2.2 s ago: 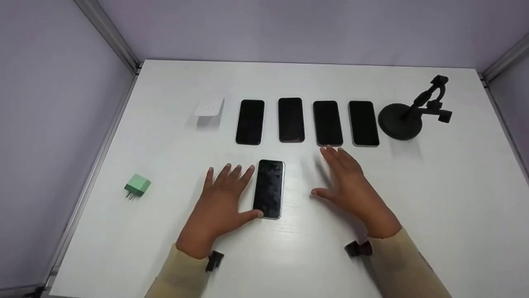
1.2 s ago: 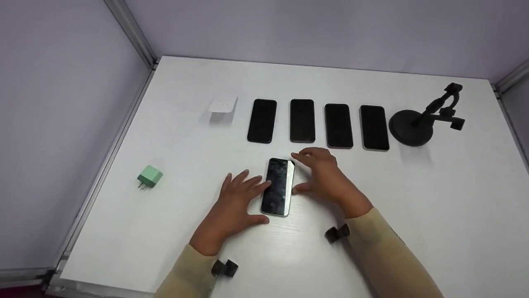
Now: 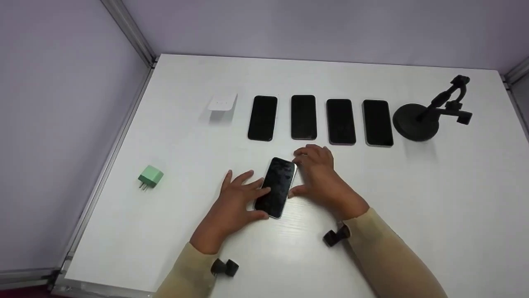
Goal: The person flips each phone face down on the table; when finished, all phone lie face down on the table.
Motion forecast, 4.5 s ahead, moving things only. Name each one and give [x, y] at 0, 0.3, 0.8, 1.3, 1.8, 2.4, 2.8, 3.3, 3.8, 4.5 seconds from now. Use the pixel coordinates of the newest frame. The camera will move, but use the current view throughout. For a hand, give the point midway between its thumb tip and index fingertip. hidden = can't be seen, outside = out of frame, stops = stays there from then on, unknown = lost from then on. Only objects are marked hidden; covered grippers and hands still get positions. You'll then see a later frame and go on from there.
light blue phone: [276, 188] [276, 188] [277, 188] [276, 187] [275, 187] [277, 187] [276, 187] [268, 186] [250, 186] [231, 193]
left hand: [270, 199] [269, 199] [268, 200] [266, 199] [267, 200] [272, 199] [274, 203] [266, 201] [242, 200] [219, 207]
right hand: [291, 177] [291, 177] [292, 179] [288, 175] [285, 172] [282, 171] [281, 171] [275, 177] [262, 181] [246, 185]

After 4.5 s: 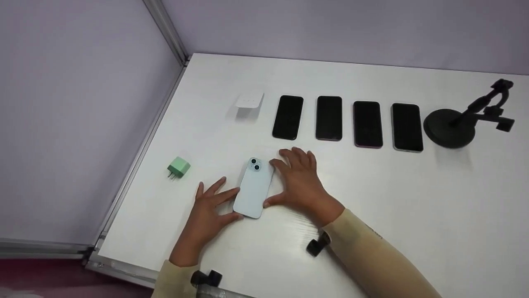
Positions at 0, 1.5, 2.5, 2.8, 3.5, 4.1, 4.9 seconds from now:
light blue phone: [254, 188] [238, 186] [242, 183] stops
black phone: [288, 118] [288, 118] [288, 118] [288, 118] [285, 134] [288, 166] [293, 183]
left hand: [241, 201] [227, 202] [231, 196] [232, 199] [232, 197] [232, 197] [257, 192]
right hand: [268, 181] [251, 175] unknown

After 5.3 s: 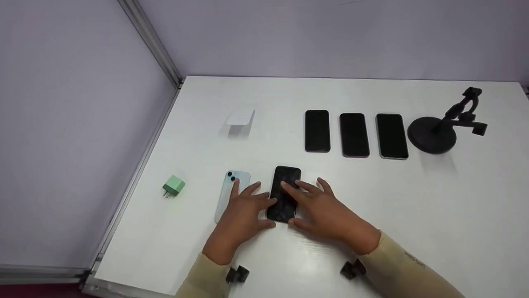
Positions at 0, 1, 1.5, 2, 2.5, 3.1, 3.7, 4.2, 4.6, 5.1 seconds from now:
black phone: [283, 195] [284, 194] [283, 195] [282, 192] [280, 191] [281, 191] [279, 192] [277, 194] stops
right hand: [287, 201] [299, 177] [297, 178] [292, 176] [287, 178] [286, 178] [281, 181] [279, 184] stops

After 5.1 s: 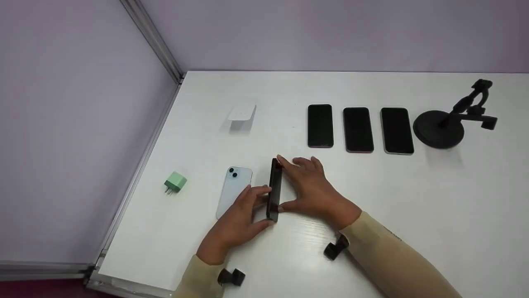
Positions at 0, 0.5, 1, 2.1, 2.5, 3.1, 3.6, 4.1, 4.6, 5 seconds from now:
left hand: [273, 203] [263, 202] [265, 204] [264, 204] [263, 207] [265, 213] [264, 215] [263, 215] [262, 215] [265, 197]
right hand: [279, 181] [280, 181] [281, 183] [282, 182] [282, 182] [281, 192] [280, 194] [280, 194] [280, 193] [281, 189]

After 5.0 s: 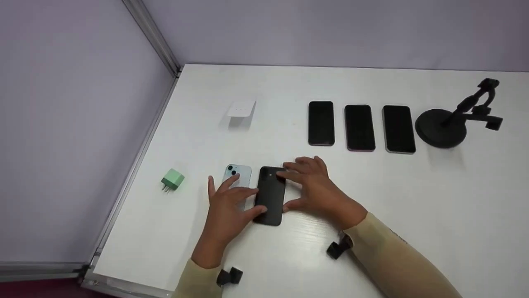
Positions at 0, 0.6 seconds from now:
left hand: [265, 196] [306, 133]
right hand: [281, 188] [324, 122]

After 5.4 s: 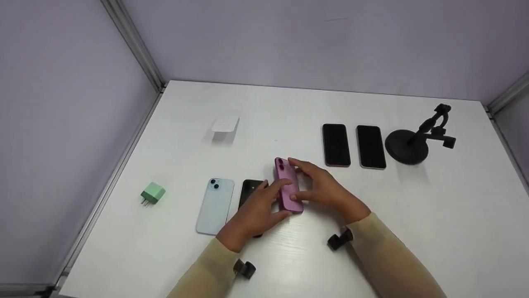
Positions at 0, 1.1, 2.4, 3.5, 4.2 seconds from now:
pink phone: [288, 185] [289, 193] [289, 206] [288, 212] [287, 212]
left hand: [292, 196] [285, 198] [284, 226] [280, 232] [278, 232]
right hand: [290, 176] [295, 189] [294, 205] [294, 212] [314, 162]

